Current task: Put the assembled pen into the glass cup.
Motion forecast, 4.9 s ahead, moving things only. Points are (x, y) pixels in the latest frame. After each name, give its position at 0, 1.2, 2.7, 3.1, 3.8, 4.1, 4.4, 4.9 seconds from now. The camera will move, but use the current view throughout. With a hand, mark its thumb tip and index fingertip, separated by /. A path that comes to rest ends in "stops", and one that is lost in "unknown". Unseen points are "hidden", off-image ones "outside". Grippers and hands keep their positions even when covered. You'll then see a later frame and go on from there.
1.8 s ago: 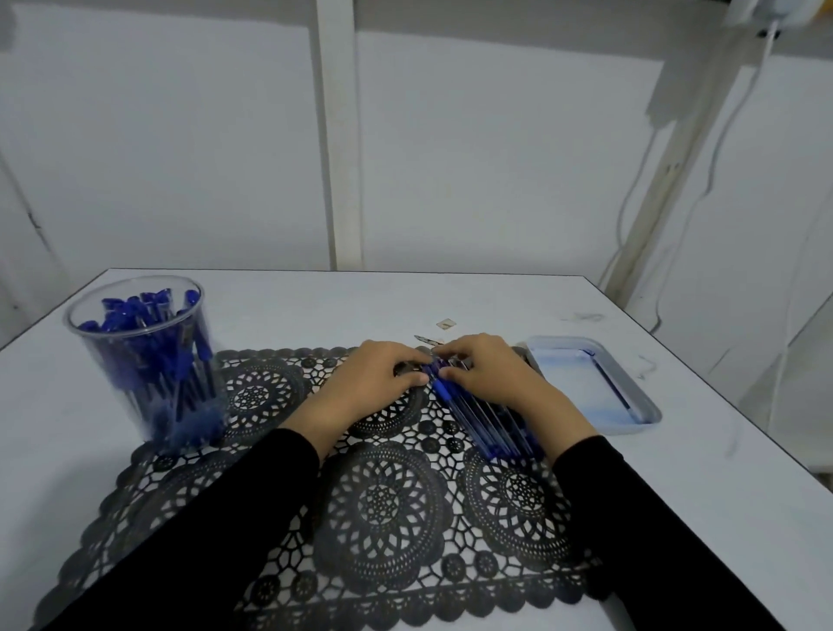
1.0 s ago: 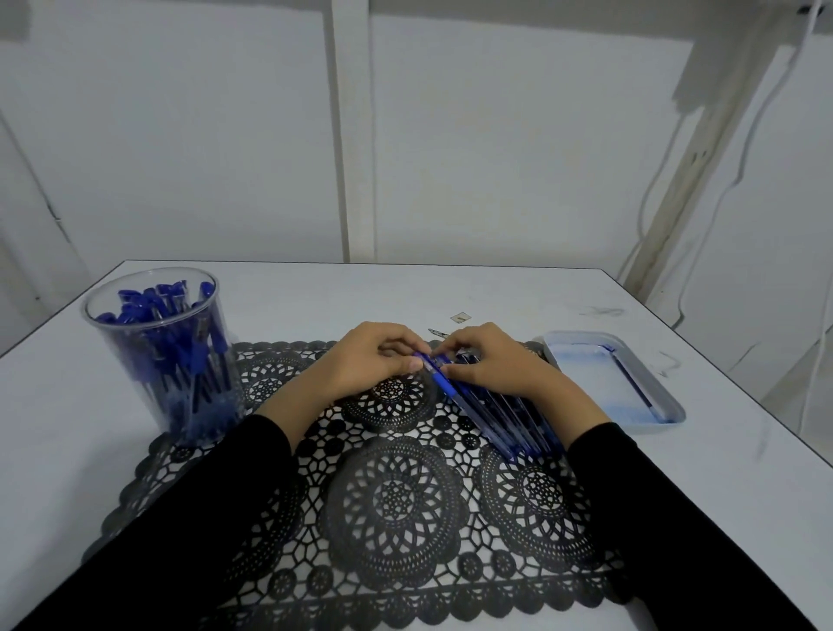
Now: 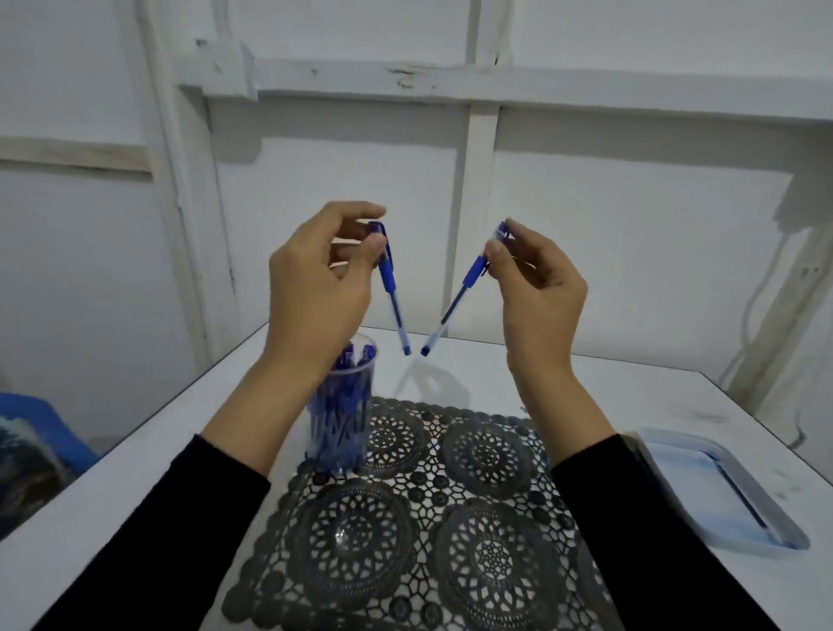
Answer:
blue capped pen: hidden hidden (574, 490) (549, 465) (345, 273) (307, 331) (316, 390) hidden
blue capped pen: hidden hidden (597, 496) (583, 473) (421, 291) (360, 328) (344, 383) hidden
left hand: (377, 236)/(385, 209) (387, 316)/(397, 314) (528, 443)/(538, 436) (503, 417)/(513, 412) (333, 210)/(338, 196) (305, 279)/(313, 262) (318, 333)/(317, 336) (400, 318)/(405, 326)
right hand: (496, 246)/(505, 227) (431, 340)/(417, 335) (564, 450)/(558, 438) (556, 421)/(551, 411) (449, 248)/(458, 229) (371, 289)/(373, 273) (346, 339)/(345, 329) (450, 344)/(434, 340)

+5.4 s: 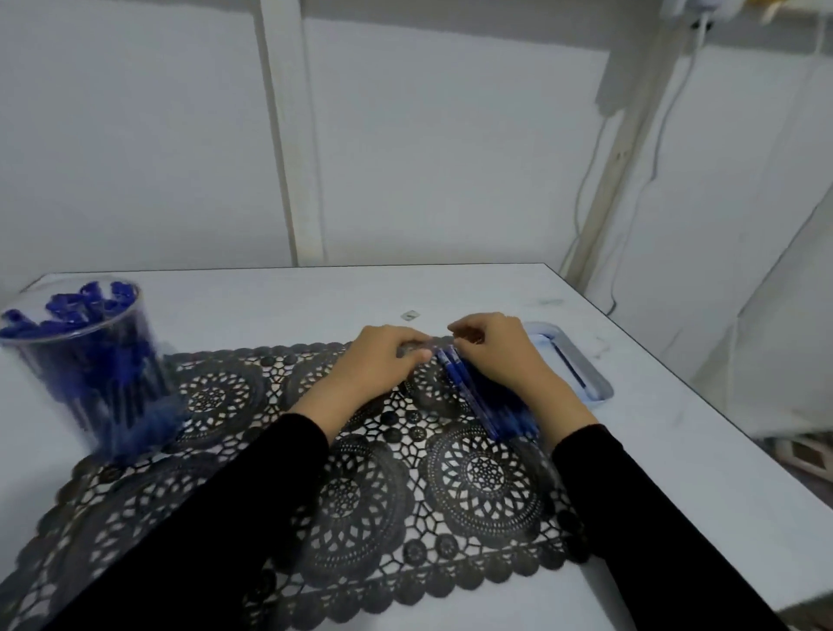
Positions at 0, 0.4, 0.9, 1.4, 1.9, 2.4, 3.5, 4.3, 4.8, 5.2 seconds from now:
clear glass cup of pens: (102, 372) (102, 372) (102, 372) (102, 372) (102, 372) (102, 372) (102, 372) (102, 372) (106, 374) (128, 372)
blue capped pen: (466, 394) (466, 394) (465, 399) (456, 386) (382, 329) outside outside (25, 387) hidden hidden
blue capped pen: (476, 393) (476, 393) (477, 398) (471, 379) (415, 331) (115, 145) (23, 300) (60, 376) hidden hidden
left hand: (431, 351)/(431, 339) (437, 356)/(444, 342) (428, 358)/(434, 348) (418, 343)/(421, 335) (367, 276)/(371, 267) outside outside (4, 288)/(60, 286) (72, 424)/(103, 409) (106, 450)/(140, 411)
right hand: (460, 342)/(450, 331) (459, 351)/(444, 341) (443, 354)/(434, 347) (447, 333)/(441, 322) (419, 279)/(416, 263) (202, 93)/(219, 64) (74, 233)/(59, 205) (86, 287)/(77, 286) (40, 384)/(115, 285) (68, 370)/(147, 280)

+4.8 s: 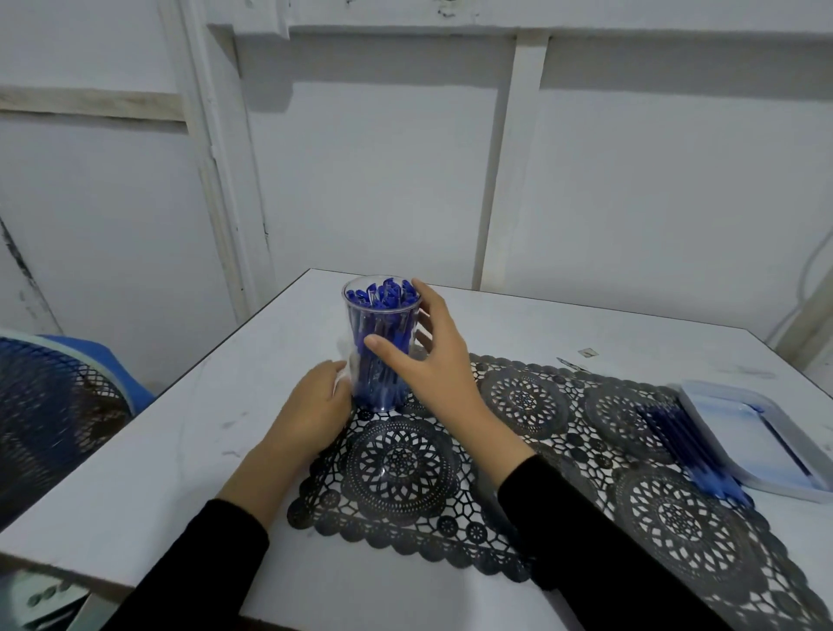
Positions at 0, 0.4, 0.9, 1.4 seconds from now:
clear glass cup of pens: (381, 343) (393, 345) (513, 353) (547, 367)
left hand: (349, 373)/(359, 369) (367, 397)/(386, 376) (448, 387)/(446, 357) (479, 393)/(480, 365)
right hand: (368, 339)/(409, 283) (382, 334)/(428, 283) (510, 339)/(562, 291) (553, 355)/(605, 306)

